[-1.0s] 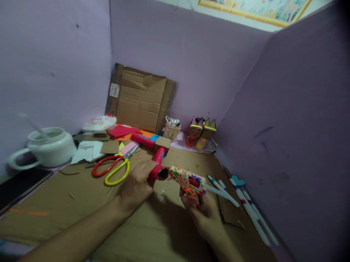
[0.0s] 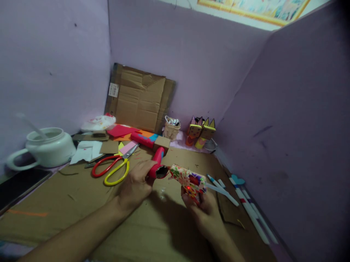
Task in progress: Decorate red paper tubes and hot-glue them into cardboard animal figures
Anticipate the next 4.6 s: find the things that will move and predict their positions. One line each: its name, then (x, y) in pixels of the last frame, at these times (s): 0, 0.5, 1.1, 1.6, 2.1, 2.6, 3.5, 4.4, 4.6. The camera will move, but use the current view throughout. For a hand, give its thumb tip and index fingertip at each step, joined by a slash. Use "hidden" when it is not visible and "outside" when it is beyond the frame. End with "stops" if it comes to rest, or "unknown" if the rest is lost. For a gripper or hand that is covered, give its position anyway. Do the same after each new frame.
right hand: (185, 194)/(183, 197) (184, 196)/(185, 202) (182, 198)/(182, 200) (182, 198)/(182, 200) (182, 200)/(183, 203) (181, 200)/(180, 202) (180, 200)/(178, 196) (182, 196)/(177, 190) (182, 195)/(178, 191)

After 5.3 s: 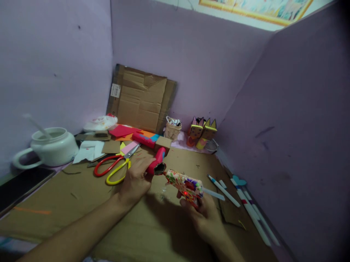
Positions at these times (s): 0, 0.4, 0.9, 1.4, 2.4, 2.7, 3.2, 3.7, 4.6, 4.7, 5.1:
floral-patterned hot glue gun: (186, 185) (185, 186) (185, 187) (187, 186) (191, 161) (188, 159) hidden hidden hidden hidden hidden
short red paper tube: (156, 169) (156, 169) (157, 169) (157, 169) (157, 170) (154, 166) (122, 142) (124, 143) (150, 163) stops
cardboard animal figure with red spotted body: (155, 143) (155, 143) (155, 143) (155, 143) (155, 143) (155, 143) (153, 145) (163, 149) (188, 157) (188, 159) (191, 159)
left hand: (153, 167)/(160, 165) (154, 168)/(161, 165) (156, 168)/(162, 165) (155, 168)/(160, 163) (163, 178)/(160, 172) (159, 174)/(157, 168) (129, 145)/(128, 142) (131, 146)/(129, 143) (153, 171)/(149, 161) (154, 171)/(150, 159) (152, 170)/(153, 154)
right hand: (181, 199)/(179, 200) (179, 201)/(178, 201) (180, 203)/(177, 200) (181, 200)/(181, 202) (186, 163)/(189, 166) (186, 158)/(191, 155) (163, 133)/(165, 136) unknown

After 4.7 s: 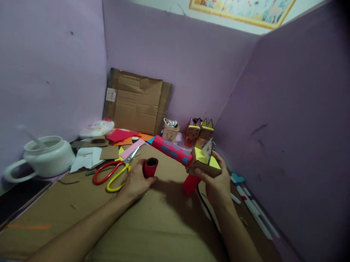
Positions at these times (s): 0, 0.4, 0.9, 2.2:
cardboard animal figure with red spotted body: (189, 160) (192, 161) (187, 164) (183, 164)
right hand: (196, 168)/(210, 151) (197, 168)/(211, 151) (193, 172)/(207, 153) (193, 175)/(202, 151)

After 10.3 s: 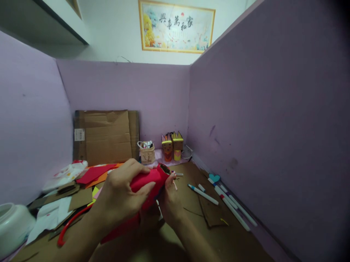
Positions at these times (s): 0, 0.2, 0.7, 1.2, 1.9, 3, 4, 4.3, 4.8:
short red paper tube: (143, 182) (143, 181) (138, 178) (140, 173) (140, 176) (141, 191) (144, 188) (140, 192) (131, 190)
cardboard animal figure with red spotted body: (151, 198) (151, 197) (152, 196) (171, 180) (157, 181) (163, 169) (167, 167) (163, 169) (163, 170)
left hand: (152, 180)/(151, 176) (151, 180)/(150, 176) (147, 178)/(144, 167) (131, 160)/(138, 157) (136, 162)/(137, 169) (147, 183)/(149, 186) (158, 196)/(148, 180) (154, 198)/(147, 186) (145, 192)/(141, 190)

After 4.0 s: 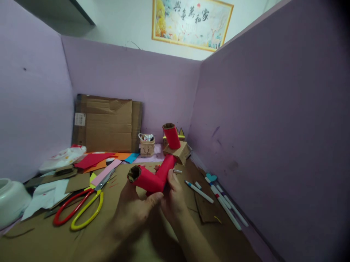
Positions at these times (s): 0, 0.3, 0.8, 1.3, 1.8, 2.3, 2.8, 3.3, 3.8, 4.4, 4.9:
short red paper tube: (144, 179) (140, 182) (132, 179) (138, 182) (138, 183) (134, 187) (133, 193) (136, 195) stops
cardboard animal figure with red spotted body: (170, 161) (165, 162) (165, 163) (165, 163) (166, 163) (168, 162) (165, 164) (166, 166) (167, 167) (167, 168) (163, 166)
left hand: (158, 187)/(149, 172) (154, 189)/(147, 177) (146, 183)/(143, 180) (151, 187)/(146, 179) (152, 189)/(149, 179) (123, 173)/(130, 165) (136, 203)/(138, 185) (143, 202)/(144, 188) stops
right hand: (171, 166)/(162, 168) (167, 169)/(158, 170) (166, 168)/(159, 170) (166, 169)/(158, 171) (168, 170)/(159, 170) (166, 177)/(164, 168) (163, 180)/(161, 172) (164, 183)/(160, 171) (164, 187)/(160, 175) (163, 186)/(161, 174) (163, 182)/(160, 171)

